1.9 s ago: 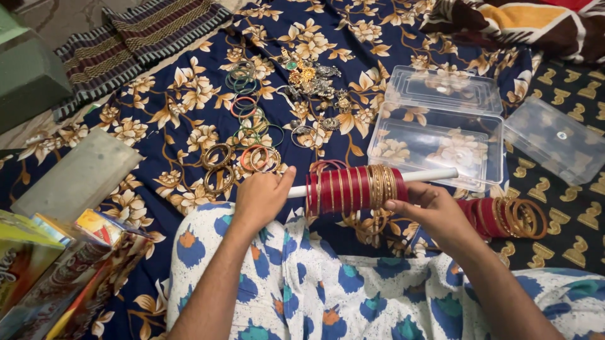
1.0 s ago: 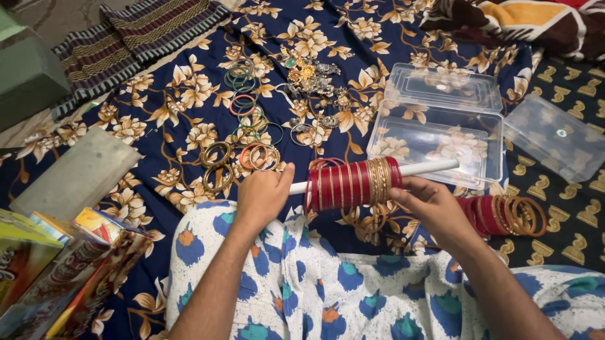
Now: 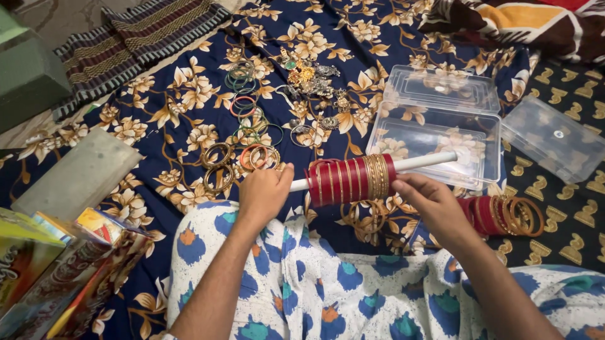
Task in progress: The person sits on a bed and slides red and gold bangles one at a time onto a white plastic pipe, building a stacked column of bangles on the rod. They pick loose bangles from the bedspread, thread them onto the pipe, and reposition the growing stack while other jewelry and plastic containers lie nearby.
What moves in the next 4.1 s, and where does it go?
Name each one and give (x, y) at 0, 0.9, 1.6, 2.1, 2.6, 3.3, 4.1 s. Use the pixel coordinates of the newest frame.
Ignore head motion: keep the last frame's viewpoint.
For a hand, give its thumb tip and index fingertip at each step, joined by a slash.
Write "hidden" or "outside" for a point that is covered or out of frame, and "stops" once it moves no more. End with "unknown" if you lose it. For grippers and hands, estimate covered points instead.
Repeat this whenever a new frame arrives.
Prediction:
white pipe with red and gold bangles: (355, 178) (358, 179) (358, 179) (344, 171) (340, 175) stops
stack of red and gold bangles: (497, 215) (497, 215) (497, 215) (471, 217) (484, 213) (470, 214) (452, 205)
right hand: (397, 187)/(388, 184) (390, 195)/(387, 189) (386, 195)/(382, 184) (452, 201)/(458, 190) (515, 207)/(526, 191) (467, 193)/(493, 185) (425, 221)/(434, 181)

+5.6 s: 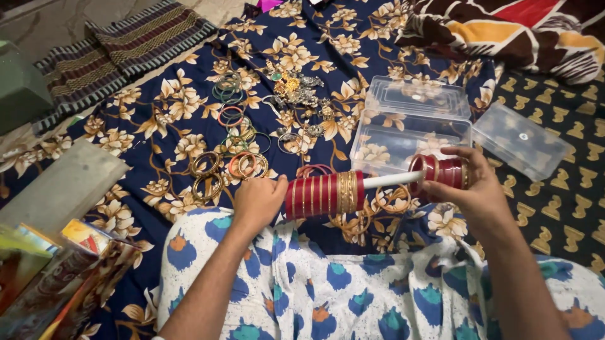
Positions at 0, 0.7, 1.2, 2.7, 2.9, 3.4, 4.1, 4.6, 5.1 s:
white pipe with red and gold bangles: (331, 192) (336, 194) (342, 186) (349, 196) (352, 194) (383, 159) (389, 160) (384, 165) (386, 169)
stack of red and gold bangles: (441, 177) (390, 185) (393, 174) (388, 195) (390, 193) (424, 172) (429, 171) (423, 175) (422, 178)
left hand: (285, 175)/(277, 199) (290, 178)/(281, 201) (286, 177)/(283, 200) (286, 166)/(278, 193) (275, 157)/(281, 181) (314, 190)/(317, 185) (367, 189)/(366, 186) (263, 143)/(260, 138) (311, 155)/(310, 152)
right hand: (425, 188)/(443, 153) (386, 195)/(393, 155) (409, 173)/(431, 139) (411, 191)/(410, 189) (407, 190)/(406, 185) (437, 172)/(440, 163) (441, 171)/(447, 162) (435, 174)/(442, 167) (432, 181)/(441, 169)

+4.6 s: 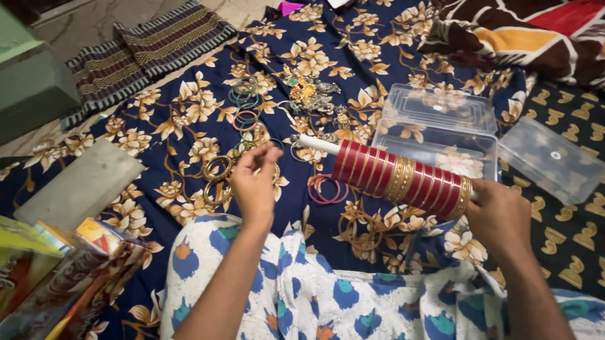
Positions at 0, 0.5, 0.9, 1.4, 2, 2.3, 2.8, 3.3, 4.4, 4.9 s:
white pipe with red and gold bangles: (400, 178) (401, 182) (413, 174) (411, 175) (411, 176) (407, 179) (406, 178) (404, 178) (404, 184) (412, 185)
stack of red and gold bangles: (441, 192) (441, 195) (453, 189) (451, 190) (451, 191) (447, 191) (446, 190) (444, 190) (441, 195) (452, 198)
gold bangle: (356, 227) (356, 227) (356, 227) (344, 218) (329, 208) (325, 212) (318, 219) stops
left hand: (275, 151)/(272, 145) (323, 166)/(322, 163) (330, 204)/(329, 195) (349, 224)/(347, 215) (329, 198)/(323, 196) (332, 213)/(332, 212) (317, 198)/(319, 194) (333, 175)/(334, 169) (332, 175)/(330, 172) (248, 148)/(242, 138)
right hand: (454, 191)/(462, 184) (450, 198)/(461, 185) (461, 193)/(477, 185) (459, 191)/(476, 183) (460, 195)/(475, 184) (457, 192)/(469, 185) (454, 192)/(470, 180) (455, 190)/(467, 183) (452, 196)/(465, 187) (466, 202)/(475, 191)

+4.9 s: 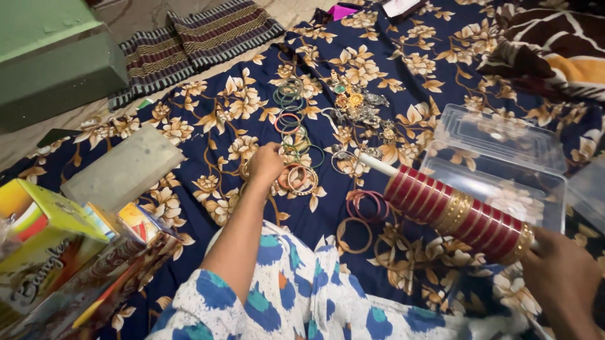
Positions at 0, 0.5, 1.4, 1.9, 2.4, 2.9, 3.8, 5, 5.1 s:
white pipe with red and gold bangles: (455, 213) (472, 212) (476, 212) (476, 213) (476, 206) (469, 201) (462, 204) (443, 209) (442, 209)
stack of red and gold bangles: (499, 234) (515, 233) (520, 234) (520, 235) (519, 229) (510, 226) (504, 228) (485, 231) (484, 230)
orange bangle: (294, 177) (301, 183) (319, 200) (313, 209) stops
thin studded gold bangle: (302, 179) (315, 191) (335, 211) (338, 212) (329, 208) (318, 204) (323, 206) stops
gold bangle: hidden hidden hidden hidden (337, 166) (337, 166) (337, 166) (373, 149) (382, 170)
left hand: (287, 151)/(282, 140) (334, 190)/(319, 159) (369, 229)/(369, 194) (388, 231)/(393, 202) (344, 197)/(342, 192) (326, 205)/(313, 194) (321, 159)/(315, 161) (360, 153)/(370, 138) (357, 161)/(375, 143)
right hand: (517, 242)/(528, 231) (522, 241)/(519, 240) (524, 238)/(523, 237) (523, 236)/(522, 236) (527, 234)/(523, 233) (523, 237)/(537, 226) (510, 234)/(529, 226) (492, 235)/(509, 228) (494, 234)/(509, 228)

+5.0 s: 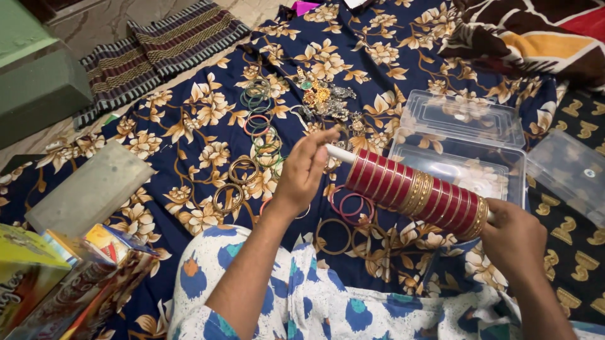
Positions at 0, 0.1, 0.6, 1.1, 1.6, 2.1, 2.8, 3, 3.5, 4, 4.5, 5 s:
gold bangle: (334, 236) (334, 236) (334, 236) (334, 236) (334, 236) (334, 236) (334, 236) (334, 236) (334, 236) (334, 236) (334, 236) (309, 196)
gold bangle: (369, 240) (369, 240) (369, 240) (369, 240) (333, 194) (297, 146) (348, 165) (348, 165) (348, 167) (284, 140) (304, 203) (305, 193)
gold bangle: (335, 144) (344, 164) (351, 167) (354, 162) (355, 160) (350, 165) (350, 165) (350, 165) (350, 166) (284, 140) (288, 143) (292, 145)
left hand: (324, 149)/(332, 133) (322, 157)/(337, 138) (324, 156)/(320, 125) (334, 197)/(333, 190) (371, 234)/(372, 220) (298, 147)/(292, 152) (314, 148)/(316, 153) (328, 155)/(326, 157) (343, 171)/(345, 170) (280, 131)/(286, 137) (326, 211)/(315, 194) (313, 177)/(300, 169)
right hand: (463, 214)/(479, 205) (465, 213)/(480, 205) (465, 212)/(479, 201) (465, 207)/(482, 198) (464, 206)/(480, 199) (463, 208)/(477, 198) (461, 208)/(478, 199) (461, 210)/(478, 200) (461, 210)/(476, 202) (462, 206)/(476, 197) (467, 203)/(487, 195) (468, 203)/(485, 196)

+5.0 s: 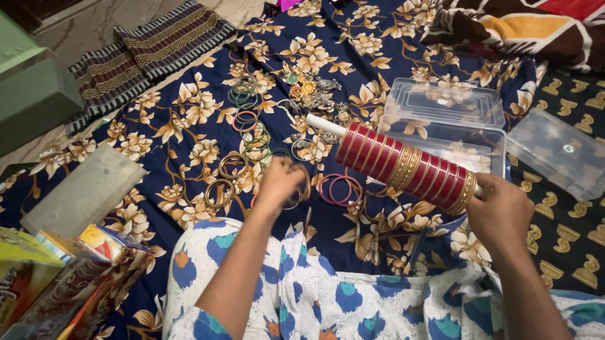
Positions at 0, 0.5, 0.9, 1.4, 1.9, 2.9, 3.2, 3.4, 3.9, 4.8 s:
white pipe with red and gold bangles: (405, 167) (396, 178) (397, 177) (396, 177) (391, 191) (390, 189) (389, 191) (389, 190) (388, 191) (382, 176)
stack of red and gold bangles: (444, 183) (435, 191) (435, 191) (435, 191) (433, 194) (432, 192) (430, 195) (430, 194) (429, 194) (426, 175)
gold bangle: (297, 186) (283, 143) (292, 141) (329, 156) (319, 183) (318, 181) (318, 184) (317, 183) (315, 183) (308, 177)
gold bangle: (293, 183) (278, 131) (292, 138) (326, 155) (318, 184) (318, 183) (318, 186) (317, 184) (315, 185) (309, 179)
gold bangle: (277, 137) (281, 139) (295, 139) (333, 157) (324, 184) (324, 182) (323, 185) (322, 184) (321, 185) (315, 178)
left hand: (303, 169)/(290, 162) (288, 139)/(280, 129) (300, 144)/(289, 118) (296, 156)/(301, 131) (308, 175)/(311, 152) (311, 172)/(309, 166) (313, 174)/(313, 173) (315, 173)/(312, 173) (319, 175)/(309, 176) (323, 167)/(308, 169)
right hand: (452, 184)/(469, 177) (444, 190)/(459, 183) (443, 190)/(458, 182) (444, 192)/(460, 183) (455, 191)/(465, 182) (464, 195)/(467, 179) (460, 196)/(460, 180) (459, 194)/(460, 180) (455, 195)/(459, 182) (439, 199)/(464, 152)

